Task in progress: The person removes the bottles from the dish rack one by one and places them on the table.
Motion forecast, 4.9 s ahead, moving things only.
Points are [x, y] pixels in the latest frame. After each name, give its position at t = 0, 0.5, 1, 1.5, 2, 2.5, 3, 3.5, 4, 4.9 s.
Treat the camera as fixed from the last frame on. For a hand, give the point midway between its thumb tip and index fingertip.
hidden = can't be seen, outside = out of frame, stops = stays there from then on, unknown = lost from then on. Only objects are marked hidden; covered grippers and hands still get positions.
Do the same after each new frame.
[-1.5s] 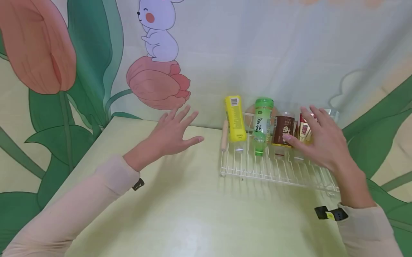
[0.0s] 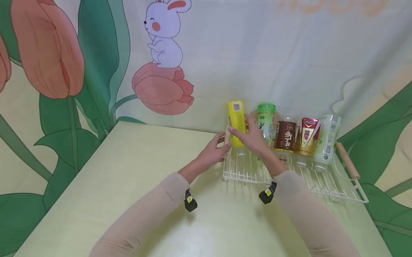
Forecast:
yellow bottle: [238, 126] [238, 126] [238, 127] [238, 127] [238, 127] [239, 123] [228, 134] [222, 139] [206, 127] [127, 109]
left hand: [227, 137] [227, 136] [227, 137] [227, 137] [227, 137] [227, 132] [221, 131] [220, 139] [205, 130] [134, 109]
right hand: [235, 120] [236, 126] [234, 129] [235, 132] [234, 133] [236, 132] [231, 135] [227, 140] [233, 134] [262, 124]

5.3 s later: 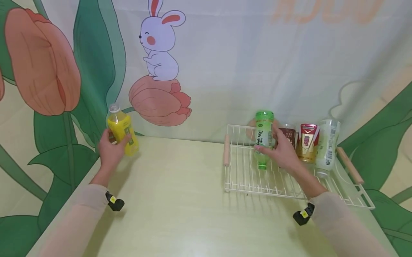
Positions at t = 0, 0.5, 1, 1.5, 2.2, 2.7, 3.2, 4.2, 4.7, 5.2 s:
green bottle with green cap: [264, 137] [262, 137] [258, 136] [256, 133] [253, 134] [253, 134] [253, 134] [231, 141] [225, 159] [216, 152]
left hand: [129, 130] [129, 137] [131, 137] [131, 138] [132, 139] [132, 140] [125, 131] [219, 144] [220, 160] [210, 154]
right hand: [260, 133] [257, 136] [255, 140] [255, 140] [253, 142] [253, 142] [252, 144] [236, 148] [225, 161] [227, 157]

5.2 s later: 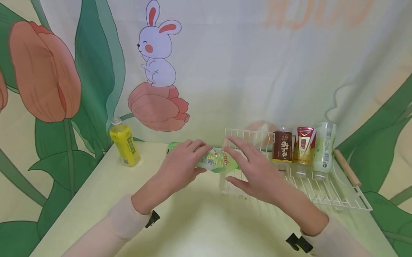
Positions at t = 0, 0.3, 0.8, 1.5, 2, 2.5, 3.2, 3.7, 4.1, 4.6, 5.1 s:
green bottle with green cap: [211, 158] [193, 148] [167, 130] [152, 136] [149, 140] [148, 143] [147, 146] [147, 146] stops
brown-label bottle: [282, 147] [282, 147] [282, 147] [282, 148] [282, 148] [282, 148] [278, 148] [271, 150] stops
left hand: [208, 158] [193, 149] [170, 134] [157, 136] [153, 139] [152, 142] [151, 144] stops
right hand: [225, 161] [243, 148] [272, 134] [278, 141] [277, 143] [278, 143] [278, 143] [273, 151] [271, 155] stops

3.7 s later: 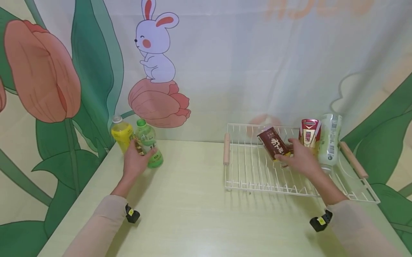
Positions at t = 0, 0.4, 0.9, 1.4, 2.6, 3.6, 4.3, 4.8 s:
brown-label bottle: [274, 145] [274, 146] [276, 147] [276, 146] [265, 141] [242, 155] [235, 157] [228, 148]
left hand: [153, 142] [152, 142] [152, 143] [151, 143] [199, 156] [230, 153] [229, 158] [223, 151]
right hand: [276, 146] [275, 149] [274, 151] [274, 150] [262, 145] [237, 155] [232, 159] [240, 150]

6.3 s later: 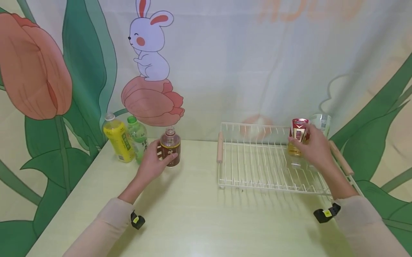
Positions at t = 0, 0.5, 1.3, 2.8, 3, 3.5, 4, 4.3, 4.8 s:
brown-label bottle: [170, 148] [169, 150] [165, 151] stops
red and gold label bottle: [298, 140] [298, 140] [293, 140] [284, 141] [283, 140] [285, 134] [260, 135] [237, 156] [230, 175]
left hand: [173, 145] [171, 148] [168, 148] [166, 150] [166, 152] [163, 161] [192, 155] [217, 157] [224, 169]
right hand: [288, 132] [290, 132] [291, 132] [280, 145] [279, 144] [281, 139] [261, 141] [243, 157] [233, 171]

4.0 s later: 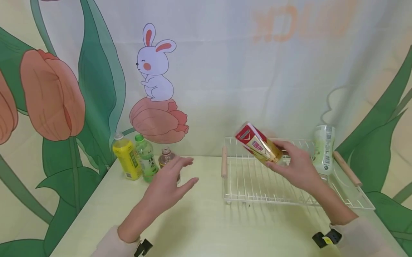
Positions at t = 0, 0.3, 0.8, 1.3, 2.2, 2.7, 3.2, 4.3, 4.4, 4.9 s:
red and gold label bottle: [261, 146] [240, 167] [238, 184] [225, 174] [204, 153] [199, 161] [196, 165] [184, 166] stops
pale green and white bottle: [324, 150] [324, 150] [324, 150] [324, 150] [324, 151] [323, 151] [318, 151] [309, 140] [304, 137] [287, 127]
left hand: [196, 168] [220, 169] [228, 181] [219, 172] [198, 156] [195, 162] [195, 166] [191, 161] [191, 160] [190, 152]
right hand: [263, 152] [246, 169] [237, 182] [240, 172] [310, 144] [315, 151] [309, 153] [306, 146] [302, 143] [288, 140]

